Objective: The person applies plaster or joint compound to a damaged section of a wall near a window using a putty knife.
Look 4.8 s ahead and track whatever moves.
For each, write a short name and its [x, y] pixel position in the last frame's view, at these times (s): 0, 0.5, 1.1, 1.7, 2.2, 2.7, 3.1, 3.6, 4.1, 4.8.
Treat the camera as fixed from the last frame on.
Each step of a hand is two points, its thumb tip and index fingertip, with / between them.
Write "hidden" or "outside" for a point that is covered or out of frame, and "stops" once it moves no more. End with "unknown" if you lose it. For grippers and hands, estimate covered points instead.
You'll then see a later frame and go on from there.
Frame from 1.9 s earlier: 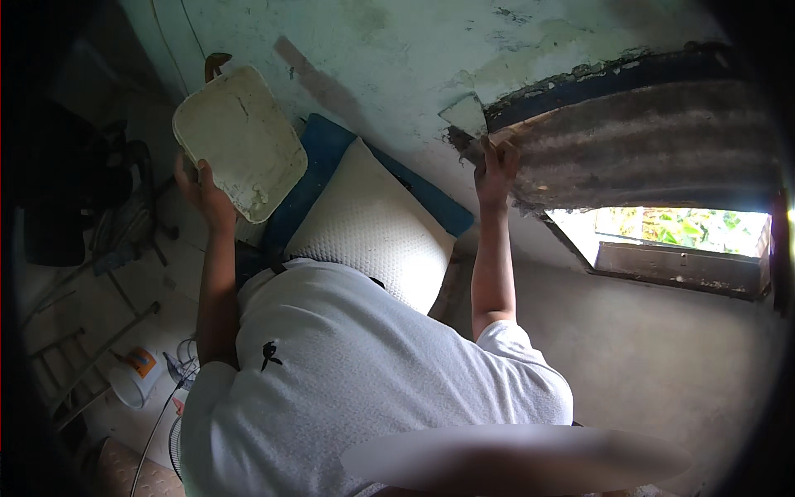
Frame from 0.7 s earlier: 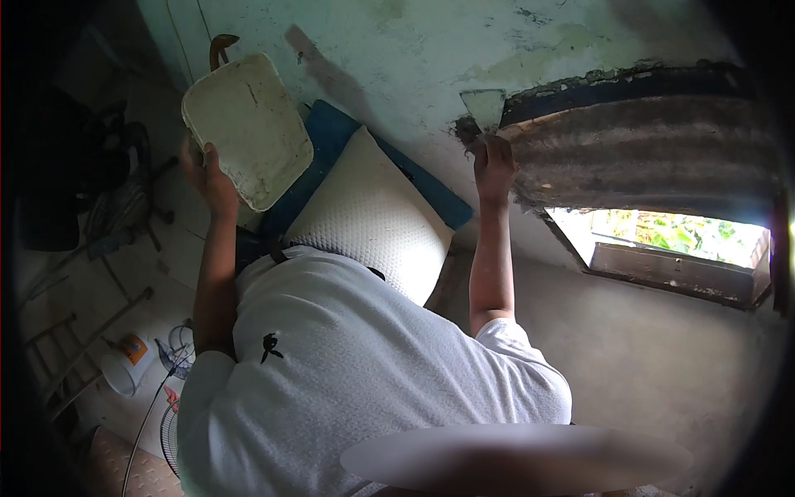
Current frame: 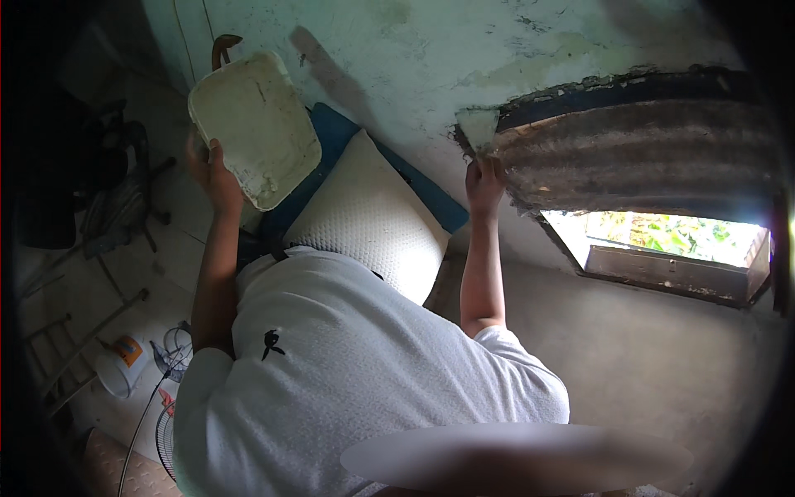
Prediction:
white plastic plaster tub: [255, 129] [276, 128] [257, 136] [283, 135] [289, 136] [256, 134] [265, 132] stops
putty knife with wooden handle: [479, 138] [372, 174] [338, 200] [324, 184] [311, 200] [330, 177] [403, 143] [454, 117] [472, 103] [484, 108]
left hand: [215, 137]/[201, 125] [235, 133]/[220, 114] [207, 140]/[190, 126] [228, 139]/[205, 122] [246, 135]/[224, 113] [239, 142]/[213, 125] [231, 133]/[214, 120] stops
right hand: [477, 160]/[478, 153] [386, 194]/[372, 179] [369, 214]/[356, 202] [358, 201]/[343, 184] [346, 211]/[331, 201] [363, 193]/[348, 185] [411, 170]/[407, 150] [462, 144]/[457, 128] [475, 132]/[474, 116] [485, 139]/[484, 122]

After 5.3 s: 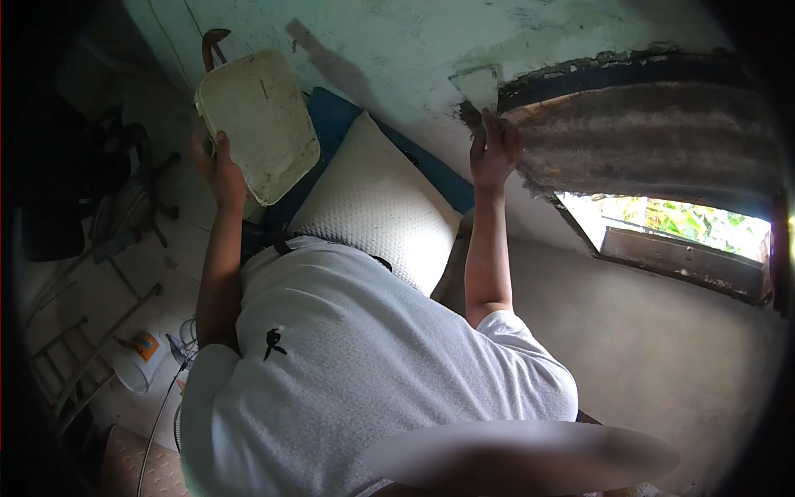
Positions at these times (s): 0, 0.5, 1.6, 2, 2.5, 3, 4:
white plastic plaster tub: [257, 125] [256, 127] [267, 127] [257, 123] [246, 128] [228, 133] [222, 107]
putty knife with wooden handle: [481, 98] [502, 94] [442, 135] [332, 171] [317, 166] [347, 151] [314, 166]
left hand: [222, 130]/[208, 119] [219, 133]/[206, 122] [227, 130]/[208, 116] [207, 130]/[184, 120] [182, 143]/[164, 133] [172, 150]/[154, 141] [220, 133]/[196, 122]
right hand: [488, 130]/[484, 112] [501, 127]/[502, 107] [452, 158]/[451, 136] [360, 186]/[344, 180] [352, 187]/[338, 172] [369, 177]/[358, 160] [339, 167]/[326, 168]

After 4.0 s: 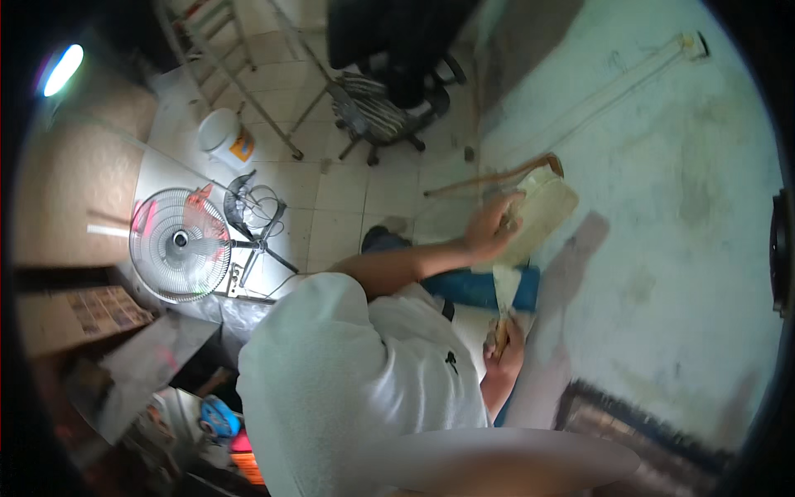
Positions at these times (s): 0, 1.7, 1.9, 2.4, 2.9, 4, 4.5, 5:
white plastic plaster tub: [537, 217] [509, 254] [508, 252] [507, 249] [509, 250] [508, 257] [512, 251] [551, 222]
putty knife with wooden handle: [504, 302] [567, 359] [576, 356] [595, 366] [590, 376] [600, 372] [559, 374] [501, 299]
left hand: [518, 223]/[519, 197] [503, 225]/[498, 204] [501, 223]/[497, 201] [499, 222]/[495, 200] [502, 223]/[498, 202] [503, 227]/[501, 207] [507, 222]/[504, 201] [527, 186]/[527, 166]
right hand: [513, 322]/[505, 311] [545, 367]/[557, 366] [557, 376]/[568, 371] [578, 389]/[583, 385] [573, 396]/[580, 391] [580, 393]/[588, 387] [546, 391]/[554, 385] [493, 332]/[504, 312]

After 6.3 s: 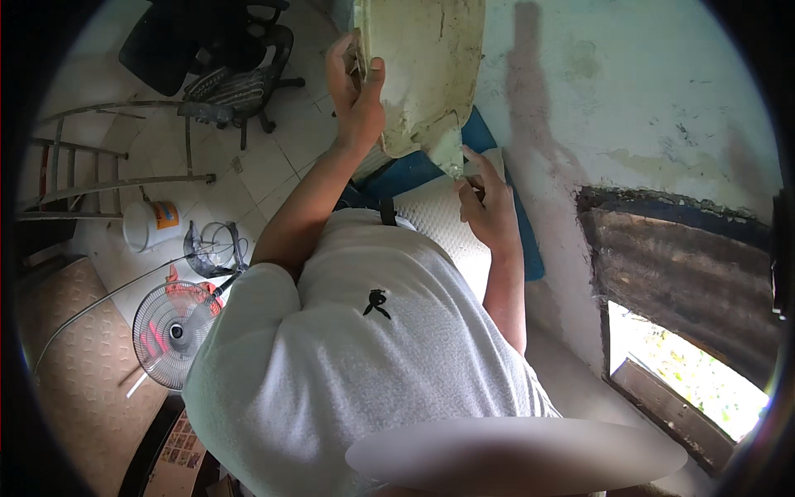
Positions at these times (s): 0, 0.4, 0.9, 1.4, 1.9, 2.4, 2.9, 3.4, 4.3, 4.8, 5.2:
white plastic plaster tub: [420, 68] [410, 77] [414, 87] [410, 86] [411, 85] [408, 86] [408, 90] [409, 91] [454, 93] [422, 65] [415, 77]
putty knife with wooden handle: [450, 157] [435, 168] [588, 178] [588, 171] [590, 167] [585, 183] [597, 173] [594, 178] [490, 166] [503, 170] [498, 175]
left hand: [384, 62]/[360, 35] [391, 72]/[372, 49] [389, 73]/[367, 55] [381, 73]/[361, 58] [383, 72]/[366, 58] [379, 74]/[362, 58] [379, 76]/[363, 61] [382, 77]/[365, 61] [415, 69]/[406, 53] [367, 34]/[352, 21] [354, 43]/[339, 24]
right hand: [464, 184]/[466, 152] [458, 190]/[449, 161] [568, 204]/[583, 187] [588, 202]/[586, 179] [588, 197]/[588, 175] [588, 213]/[587, 193] [590, 206]/[596, 181] [585, 211]/[592, 186] [489, 202]/[494, 176] [504, 198]/[499, 173] [503, 198]/[497, 189]

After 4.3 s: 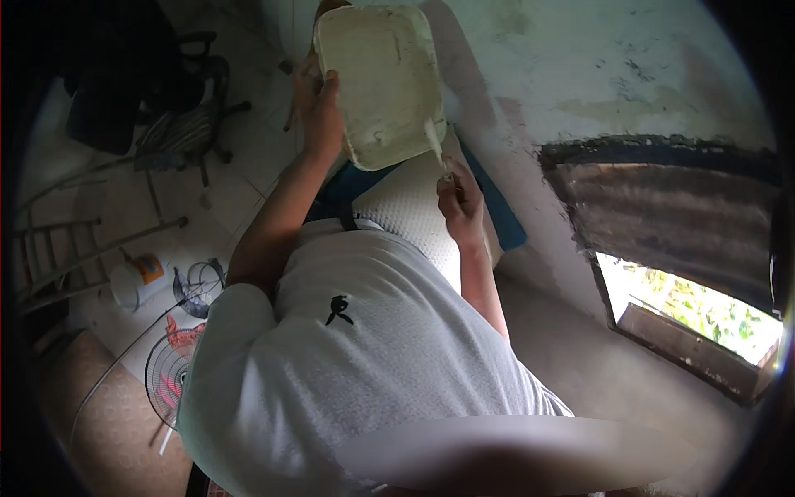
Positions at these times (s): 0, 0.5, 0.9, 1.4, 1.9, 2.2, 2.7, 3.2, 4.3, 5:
white plastic plaster tub: [381, 86] [340, 68] [334, 83] [332, 98] [324, 93] [325, 89] [319, 87] [327, 93] [333, 93] [372, 93]
putty knife with wooden handle: [437, 149] [451, 150] [447, 155] [365, 153] [372, 148] [355, 156] [461, 140] [537, 130] [554, 136] [455, 165]
left hand: [335, 74]/[324, 59] [277, 54]/[261, 45] [264, 68]/[249, 53] [289, 89]/[265, 69] [286, 94]/[261, 73] [286, 91]/[261, 72] [287, 93]/[264, 85] [293, 95]/[270, 88] [299, 94]/[282, 85] [329, 85]/[316, 75]
right hand: [444, 185]/[443, 158] [458, 178]/[448, 154] [457, 178]/[449, 170] [394, 174]/[389, 146] [393, 166]/[387, 144] [382, 177]/[376, 148] [469, 166]/[461, 150] [547, 160]/[543, 142] [560, 175]/[557, 151] [463, 205]/[462, 182]

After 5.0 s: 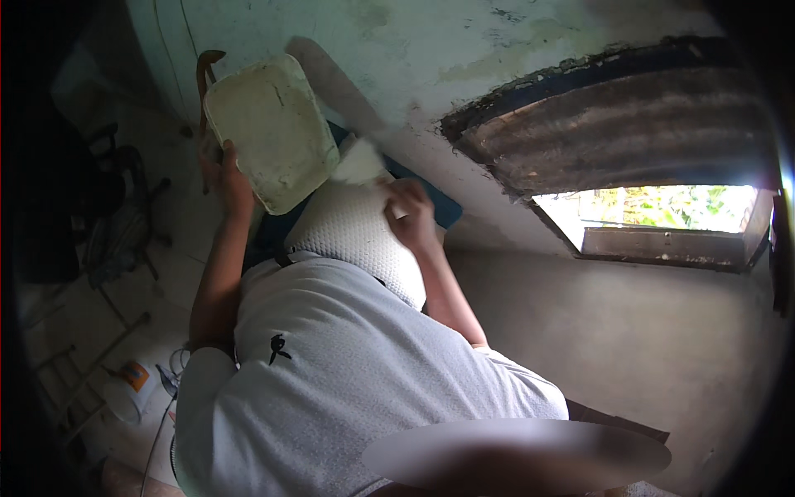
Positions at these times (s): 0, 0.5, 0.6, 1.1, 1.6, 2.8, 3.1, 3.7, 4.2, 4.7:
white plastic plaster tub: [271, 132] [252, 120] [263, 122] [220, 150] [231, 175] [200, 168] [204, 158] [242, 116] [258, 123] [258, 123]
putty knife with wooden handle: [368, 170] [349, 196] [350, 183] [342, 218] [327, 197] [262, 205] [249, 212] [325, 166] [505, 81] [539, 55]
left hand: [229, 139]/[215, 133] [200, 131]/[195, 123] [208, 132]/[201, 123] [171, 160]/[169, 151] [181, 187]/[173, 175] [158, 187]/[142, 160] [161, 178]/[147, 149] [216, 136]/[190, 127] [220, 138]/[205, 125] [220, 140]/[204, 128]
right hand: [388, 204]/[379, 184] [357, 222]/[353, 206] [358, 211]/[353, 195] [346, 235]/[341, 227] [335, 227]/[330, 210] [291, 236]/[280, 205] [283, 235]/[264, 205] [361, 188]/[344, 173] [503, 120]/[506, 98] [539, 93]/[541, 71]

